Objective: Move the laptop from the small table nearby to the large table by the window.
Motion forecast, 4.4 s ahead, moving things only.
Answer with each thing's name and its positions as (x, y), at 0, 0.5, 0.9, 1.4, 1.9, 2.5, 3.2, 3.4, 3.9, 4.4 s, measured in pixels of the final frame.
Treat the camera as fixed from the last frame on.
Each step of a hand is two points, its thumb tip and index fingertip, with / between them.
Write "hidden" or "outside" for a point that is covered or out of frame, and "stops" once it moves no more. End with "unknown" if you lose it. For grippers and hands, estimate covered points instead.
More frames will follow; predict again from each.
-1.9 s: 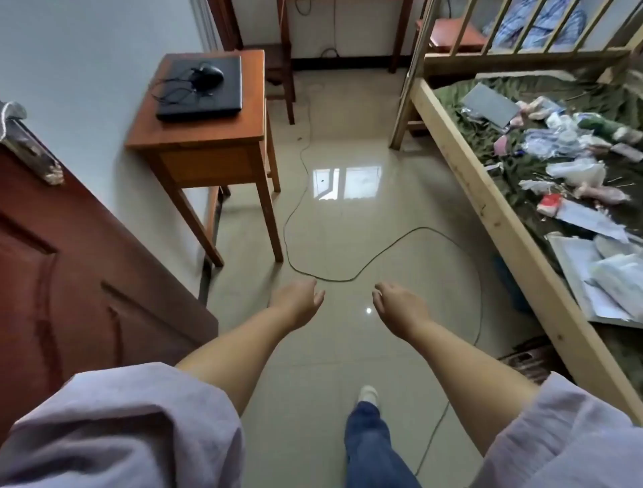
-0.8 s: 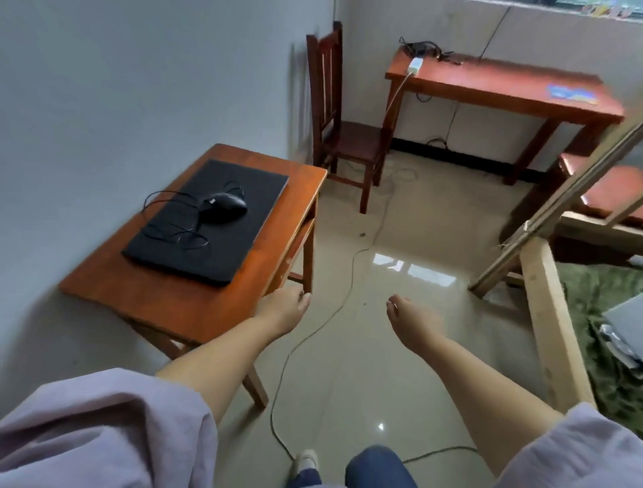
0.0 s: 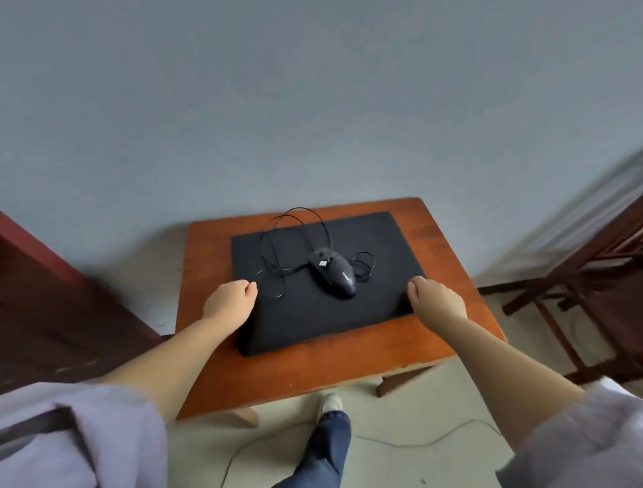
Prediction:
black Dell laptop: (323, 282) (327, 286) (338, 281) (507, 331) outside outside outside outside outside outside
black wired mouse: (333, 272) (333, 272) (345, 269) (533, 327) outside outside outside outside outside outside
left hand: (250, 279)/(243, 304) (240, 262)/(225, 272) (259, 240)/(249, 269) (456, 245)/(425, 259) outside outside outside outside outside outside
right hand: (415, 281)/(417, 298) (404, 243)/(410, 252) (414, 234)/(420, 257) (640, 355)/(617, 378) outside outside outside outside outside outside

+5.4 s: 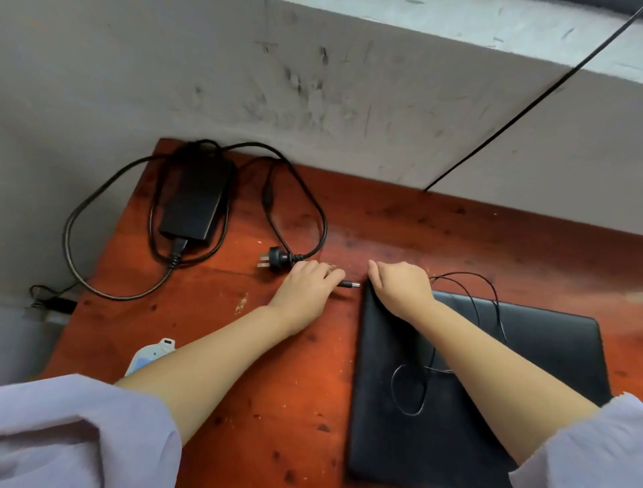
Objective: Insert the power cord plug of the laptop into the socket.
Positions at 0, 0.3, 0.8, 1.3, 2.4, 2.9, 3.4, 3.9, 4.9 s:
black Dell laptop: (477, 387) (481, 392) (483, 390) (482, 387) (433, 372) stops
black power cord with mains plug: (276, 260) (276, 260) (276, 260) (276, 260) (272, 262) (234, 275) (106, 401) (89, 412) (76, 430)
black charger cable with barrel connector: (345, 284) (361, 283) (372, 276) (378, 280) hidden hidden (353, 297) stops
left hand: (328, 282)/(339, 272) (346, 278)/(352, 273) (355, 274)/(363, 268) (362, 280)/(367, 276) (277, 332)/(282, 321) (175, 384)/(131, 360) (171, 388)/(132, 371) stops
right hand: (370, 260)/(379, 276) (384, 249)/(397, 276) (399, 236)/(417, 263) (397, 237)/(412, 266) (301, 249)/(300, 265) (251, 254)/(252, 263) (145, 358)/(141, 366) (119, 368)/(140, 356) (133, 380)/(146, 363)

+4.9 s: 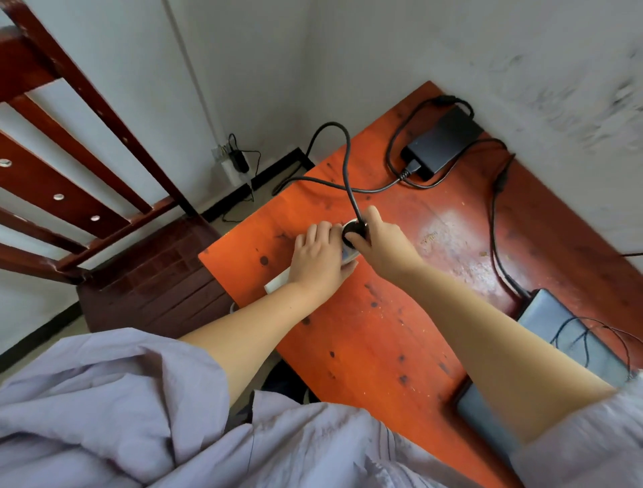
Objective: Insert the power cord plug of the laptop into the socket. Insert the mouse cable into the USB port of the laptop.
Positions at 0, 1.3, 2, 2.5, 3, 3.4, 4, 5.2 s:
black Dell laptop: (553, 382) (553, 382) (553, 382) (553, 382) (553, 382) (553, 382) (543, 409) outside
black wired mouse: hidden (571, 421) outside outside stops
black power cord with mains plug: (354, 232) (451, 303) hidden hidden hidden hidden hidden hidden
left hand: (352, 261)/(337, 231) (587, 431)/(608, 412) outside outside outside outside outside outside
right hand: (350, 233)/(363, 229) outside outside outside outside outside outside outside

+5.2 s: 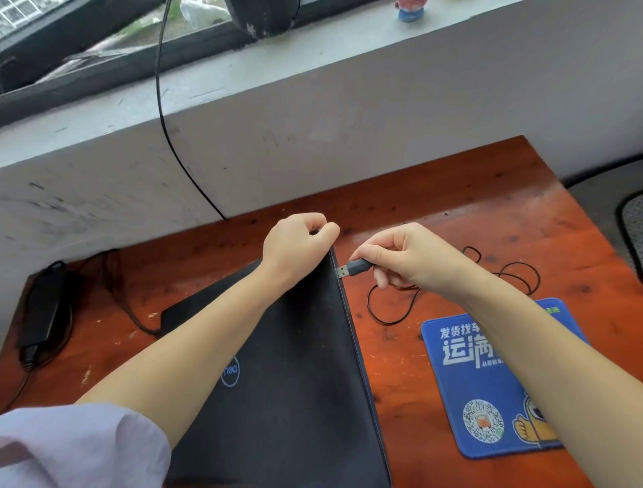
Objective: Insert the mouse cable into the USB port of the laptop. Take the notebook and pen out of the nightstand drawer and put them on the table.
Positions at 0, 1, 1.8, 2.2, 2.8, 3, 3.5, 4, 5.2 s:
black Dell laptop: (256, 372) (254, 373) (273, 373) (280, 371) (283, 362) (283, 362) (283, 362) (283, 362) hidden
left hand: (327, 228)/(312, 244) (329, 225)/(313, 242) (347, 240)/(333, 255) (356, 248)/(343, 260) (362, 257)/(348, 261) (342, 267)/(330, 260) (405, 375)/(411, 346) outside outside
right hand: (356, 247)/(350, 264) (352, 272)/(342, 260) (401, 289)/(393, 254) (419, 254)/(431, 232) (427, 246)/(441, 230) (426, 246)/(440, 220) (536, 423)/(550, 395) outside outside

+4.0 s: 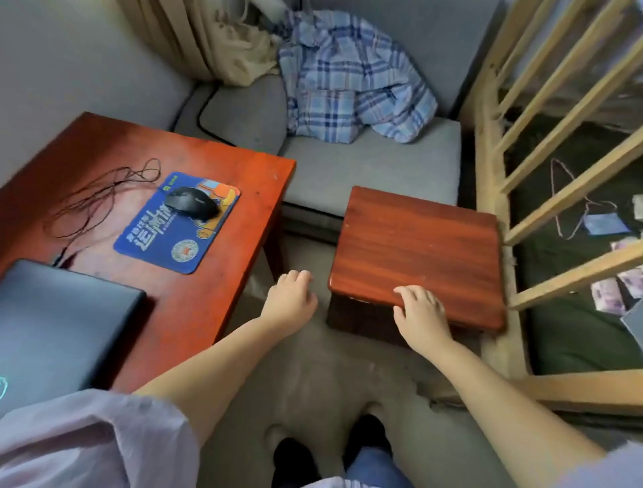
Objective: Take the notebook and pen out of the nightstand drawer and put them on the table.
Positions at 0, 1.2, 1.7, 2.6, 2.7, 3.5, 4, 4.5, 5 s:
wooden nightstand drawer: (392, 314) (394, 355) (391, 356) (390, 356) (390, 356) (390, 356) (390, 356) (393, 353) (406, 322)
gray ring-bound notebook: hidden (397, 337) (397, 337) (399, 349) (397, 360) (390, 397) (390, 400) (390, 400) (412, 356)
slim pen: hidden hidden hidden hidden hidden (388, 349) (420, 354) (433, 396) (449, 343)
left hand: (309, 291)/(310, 278) (324, 352)/(319, 342) (326, 357)/(319, 324) (376, 332)/(374, 336) (371, 346)/(372, 346) (370, 393)/(383, 391) (365, 395)/(380, 395) (367, 391)/(381, 388) (386, 346)/(404, 343)
right hand: (396, 305)/(395, 289) (462, 398)/(469, 382) (462, 381)/(469, 363) (441, 362)/(449, 371) (440, 379)/(449, 388) (406, 352)/(398, 347) (419, 362)/(421, 371) (426, 394)/(424, 384) (446, 337)/(438, 333)

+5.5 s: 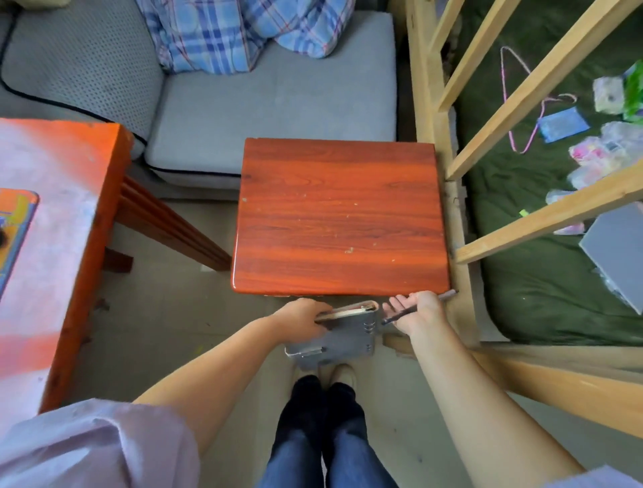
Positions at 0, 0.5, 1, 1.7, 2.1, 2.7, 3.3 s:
gray ring-bound notebook: (337, 334) (215, 260) outside outside outside outside outside
slim pen: (417, 307) (378, 260) outside outside outside outside outside
left hand: (323, 329)/(329, 325) (136, 331)/(145, 294) unknown
right hand: (410, 307)/(400, 295) (357, 248)/(349, 247) outside unknown

